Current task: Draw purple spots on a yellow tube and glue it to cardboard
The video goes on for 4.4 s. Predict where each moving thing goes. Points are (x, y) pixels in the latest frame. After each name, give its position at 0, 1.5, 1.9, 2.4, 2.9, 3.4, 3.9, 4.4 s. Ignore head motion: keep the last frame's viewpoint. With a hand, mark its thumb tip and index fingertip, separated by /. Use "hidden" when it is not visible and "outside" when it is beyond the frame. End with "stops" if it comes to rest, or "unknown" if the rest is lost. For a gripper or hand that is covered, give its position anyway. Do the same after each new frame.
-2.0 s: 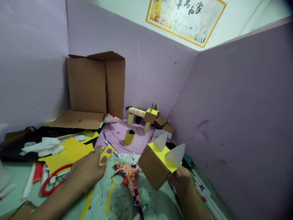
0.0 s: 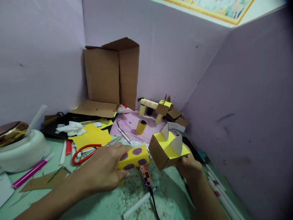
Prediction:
yellow tube with purple spots: (133, 158) (133, 162) (124, 160) (135, 138) (150, 124) (158, 126) (148, 124) (142, 127)
cardboard animal head with yellow top and ears: hidden (161, 153) (160, 152) (165, 146) (171, 145) (169, 145) (163, 149) (157, 154)
left hand: (127, 173)/(133, 155) (128, 174)/(133, 157) (119, 170)/(130, 152) (140, 122)/(139, 129) (154, 102)/(140, 100) (151, 106)/(139, 87) (155, 118)/(148, 110) (156, 122)/(150, 120)

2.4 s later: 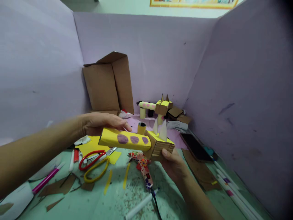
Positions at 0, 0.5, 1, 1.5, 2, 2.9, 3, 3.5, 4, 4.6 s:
yellow tube with purple spots: (125, 140) (138, 126) (138, 127) (129, 127) (123, 129) (120, 137) (118, 139) (135, 124) (133, 130) (137, 136)
cardboard animal head with yellow top and ears: (159, 145) (164, 144) (163, 144) (156, 149) (151, 154) (156, 155) (157, 155) (164, 146) (172, 142) (174, 143)
left hand: (128, 126)/(131, 132) (136, 105)/(127, 105) (126, 111)/(118, 96) (134, 121)/(129, 114) (136, 124)/(130, 123) (135, 136)/(116, 121) (137, 138)/(116, 122) (116, 112)/(125, 102) (119, 115)/(123, 113) (131, 119)/(131, 125)
right hand: (161, 150)/(155, 133) (168, 145)/(161, 131) (166, 147)/(159, 133) (162, 151)/(152, 140) (159, 156)/(148, 140) (163, 165)/(152, 141) (164, 166)/(151, 141) (167, 153)/(162, 134) (167, 155)/(178, 130) (166, 155)/(180, 129)

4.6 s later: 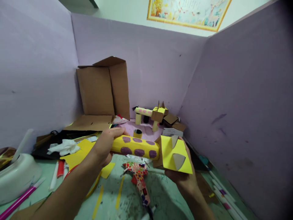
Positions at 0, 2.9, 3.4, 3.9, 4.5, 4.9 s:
yellow tube with purple spots: (135, 147) (137, 148) (137, 148) (137, 147) (172, 120) (173, 125)
cardboard animal head with yellow top and ears: (173, 155) (174, 154) (173, 154) (172, 154) (170, 155) (165, 163)
left hand: (129, 129)/(128, 135) (129, 133)/(129, 137) (129, 133)/(129, 137) (126, 123)/(130, 133) (130, 118)/(141, 119) (152, 178)/(146, 134)
right hand: (165, 169)/(179, 139) (168, 168)/(173, 150) unknown

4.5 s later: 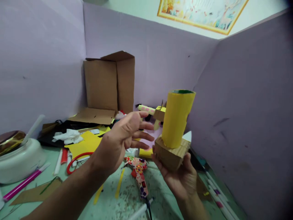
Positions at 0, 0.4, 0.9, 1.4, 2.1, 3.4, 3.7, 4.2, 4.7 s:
yellow tube with purple spots: (177, 119) (178, 123) (143, 119) (131, 128) (126, 125) (138, 132) (139, 132) (134, 130) (134, 132)
cardboard animal head with yellow top and ears: (172, 152) (167, 158) (140, 154) (126, 158) (122, 156) (118, 157) (118, 157) (118, 158) (121, 159)
floral patterned hot glue gun: (139, 169) (139, 169) (139, 169) (139, 169) (140, 161) (125, 166) (125, 166) (131, 164) (142, 161)
left hand: (145, 111)/(149, 115) (155, 171)/(150, 130) (138, 165)/(136, 138) (125, 168)/(121, 145) (120, 167)/(119, 142) (122, 166)/(114, 146) (123, 167)/(115, 146) (126, 166)/(116, 147) (125, 168)/(118, 146)
right hand: (188, 150)/(172, 140) (174, 154)/(160, 153) (162, 154)/(142, 162) (149, 182)/(152, 187) (140, 173)/(142, 175) (143, 185)/(142, 183) (143, 184)/(142, 176) (147, 181)/(150, 190) (153, 174)/(155, 182)

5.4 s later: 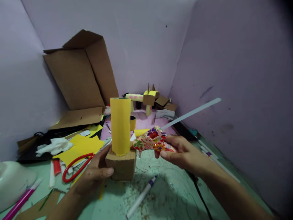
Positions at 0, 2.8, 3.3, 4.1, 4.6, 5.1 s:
yellow tube with purple spots: (121, 126) hidden hidden (115, 116) (126, 117) (107, 132)
cardboard animal head with yellow top and ears: (121, 164) hidden hidden (125, 154) (135, 151) (143, 149)
floral patterned hot glue gun: (153, 141) (154, 137) (146, 145) (157, 161) stops
right hand: (157, 155)/(158, 156) (155, 145)/(155, 146) (150, 149)/(150, 155) (135, 187)/(123, 152) (139, 165)/(132, 139) (149, 155)/(145, 133)

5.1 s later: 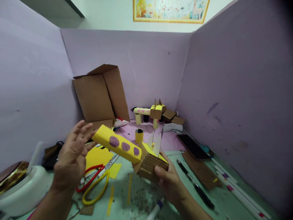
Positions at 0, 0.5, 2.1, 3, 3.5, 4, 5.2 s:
yellow tube with purple spots: (118, 144) (115, 163) (119, 166) (121, 164) (124, 167) (124, 168) (126, 164)
cardboard animal head with yellow top and ears: (151, 163) (153, 162) (160, 162) (157, 162) (157, 163) (156, 163) (161, 160)
left hand: (87, 135)/(89, 123) (109, 150)/(111, 151) (113, 157)/(116, 158) (114, 154)/(113, 154) (112, 154)/(114, 159) (112, 155)/(113, 159) (109, 149)/(116, 157)
right hand: (155, 169)/(152, 147) (156, 174)/(156, 146) (159, 175)/(162, 146) (165, 175)/(166, 139) (161, 170)/(164, 144) (157, 169)/(160, 146) (164, 156)/(163, 143)

